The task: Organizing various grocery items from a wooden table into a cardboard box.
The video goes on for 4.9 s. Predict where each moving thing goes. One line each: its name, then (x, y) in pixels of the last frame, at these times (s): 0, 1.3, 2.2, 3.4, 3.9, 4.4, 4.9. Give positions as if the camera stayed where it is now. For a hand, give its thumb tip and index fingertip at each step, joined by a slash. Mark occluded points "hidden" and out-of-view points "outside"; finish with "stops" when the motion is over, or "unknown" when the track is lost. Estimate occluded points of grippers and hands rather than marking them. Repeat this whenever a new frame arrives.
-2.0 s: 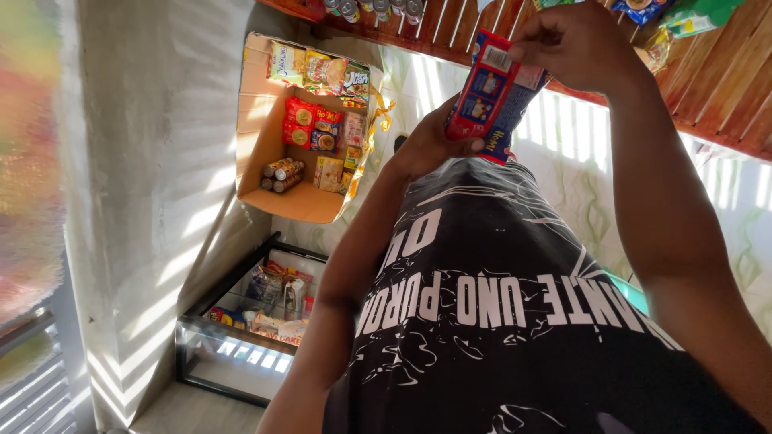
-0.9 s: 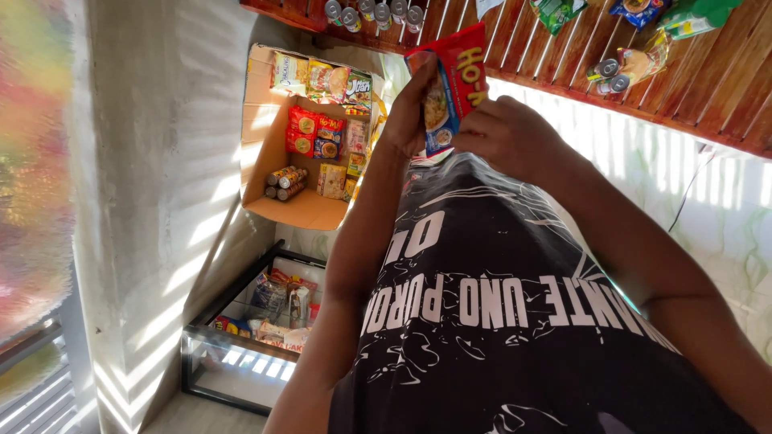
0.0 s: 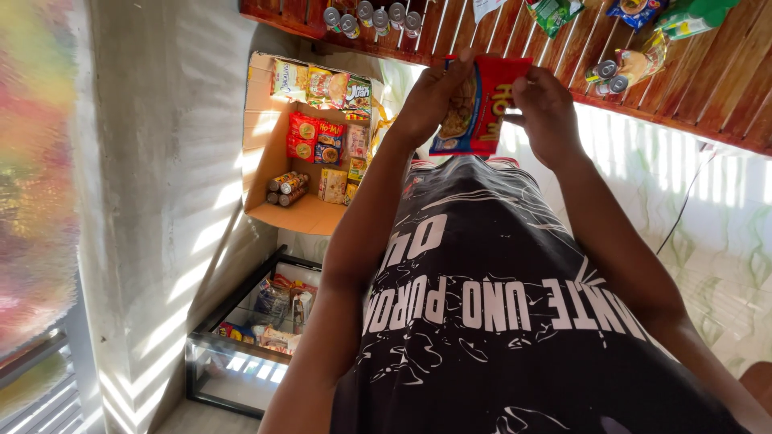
red and blue Ho-Mi noodle packet: (480, 106) (497, 81) (475, 84) (428, 114) (355, 143) (352, 131) (381, 141)
left hand: (459, 50)/(466, 80) (482, 130)/(480, 100) (446, 73)/(460, 68) (392, 138)/(391, 130) (316, 150)/(320, 152) (324, 137)/(325, 142) (350, 140)/(349, 144)
right hand: (514, 89)/(507, 81) (534, 47)/(533, 53) (490, 86)/(487, 87) (418, 128)/(412, 114) (326, 142)/(322, 129) (324, 127)/(323, 121) unknown

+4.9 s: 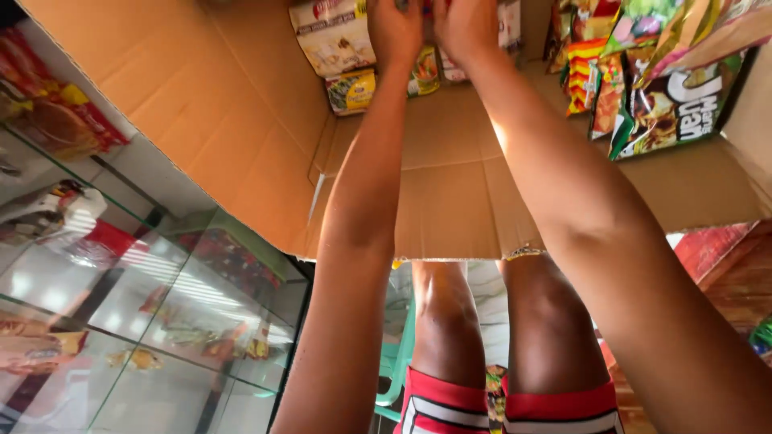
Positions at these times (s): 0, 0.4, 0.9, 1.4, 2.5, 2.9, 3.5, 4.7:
red and blue Ho-Mi noodle packet: (428, 10) (413, 23) outside stops
green Mang Juan chicharron bag: (762, 336) (762, 336) (762, 336) (762, 336) (762, 336) outside outside outside
left hand: outside (405, 21)/(373, 1) (388, 239)/(373, 221) (546, 412)/(535, 397) outside outside outside outside

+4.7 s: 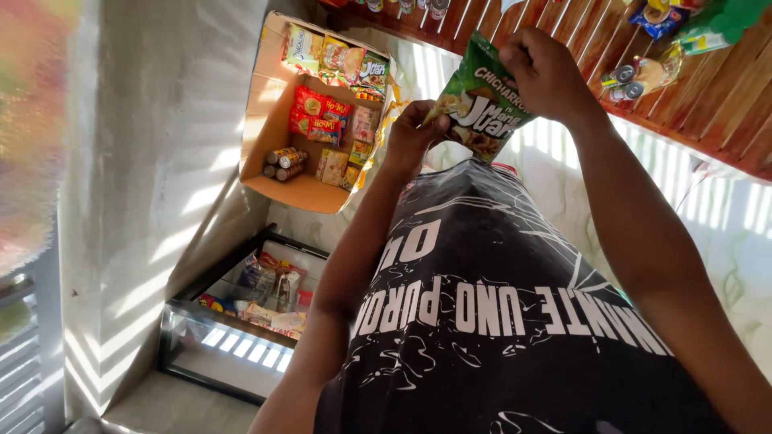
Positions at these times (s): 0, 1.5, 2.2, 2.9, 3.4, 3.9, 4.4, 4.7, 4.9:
green Mang Juan chicharron bag: (481, 101) (468, 85) (457, 110) (470, 94) (470, 94) (471, 92) (467, 101) (481, 90) (484, 78)
left hand: (444, 117)/(440, 104) (438, 65)/(447, 61) (442, 66)/(442, 78) (456, 40)/(444, 48) (455, 43)/(444, 51) (461, 40)/(451, 50) (465, 44)/(449, 47) (425, 37)/(450, 39) (392, 37)/(452, 30)
right hand: (502, 49)/(512, 49) (523, 59)/(520, 66) (505, 114)/(508, 112) (506, 116)/(502, 105) (506, 118)/(504, 116) (507, 114)/(503, 103) (510, 134)/(504, 134) (522, 125)/(515, 113) (517, 121)/(516, 114)

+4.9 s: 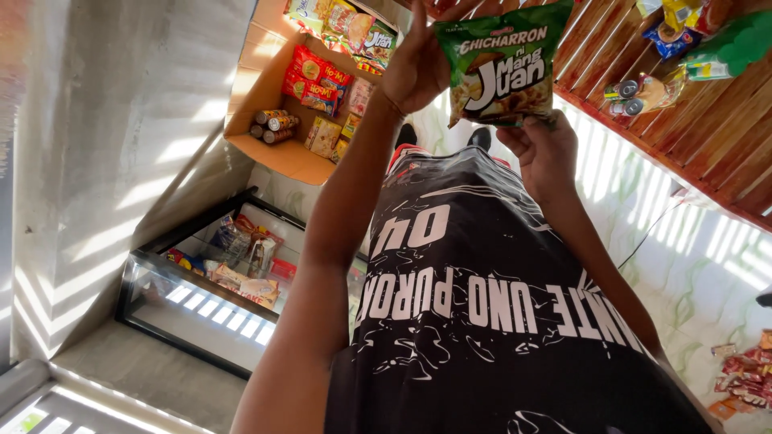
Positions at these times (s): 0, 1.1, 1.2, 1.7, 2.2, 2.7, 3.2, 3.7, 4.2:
green Mang Juan chicharron bag: (502, 68) (507, 69) (509, 70) (503, 66) (504, 74) (507, 98) (501, 105) (503, 120) (487, 49)
left hand: (422, 4)/(485, 8) (478, 31)/(491, 40) (481, 30)/(493, 37) (469, 27)/(484, 24) (474, 31)/(488, 33) (498, 70)/(503, 35) (493, 118)/(498, 59) (494, 131)/(499, 78) (476, 62)/(475, 32)
right hand: (531, 119)/(531, 111) (483, 123)/(471, 129) (480, 126)/(470, 132) (523, 108)/(507, 103) (530, 114)/(519, 133) (540, 69)/(540, 64) (551, 65)/(547, 58) (524, 85)/(528, 77) (534, 78)/(527, 63)

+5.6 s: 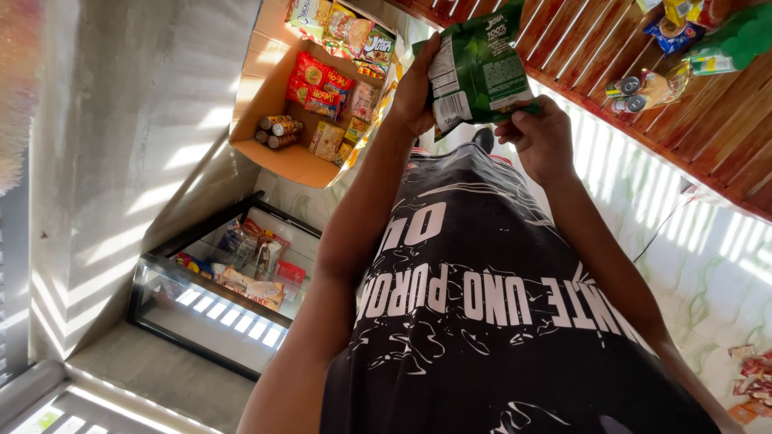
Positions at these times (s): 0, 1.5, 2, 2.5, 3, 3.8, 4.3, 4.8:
green Mang Juan chicharron bag: (476, 70) (493, 86) (463, 72) (457, 76) (460, 102) (443, 90) (410, 89) (371, 65)
left hand: (433, 40)/(463, 42) (451, 43)/(474, 51) (402, 48)/(435, 38) (391, 47)/(421, 26) (418, 78)/(430, 52) (438, 130)/(410, 89) (404, 116)/(387, 105) (368, 86)/(355, 86)
right hand: (520, 114)/(520, 105) (481, 143)/(475, 139) (516, 104)/(515, 100) (511, 116)/(504, 140) (484, 69)/(480, 69) (461, 66)/(453, 58) (416, 57)/(415, 58) (376, 42)/(384, 35)

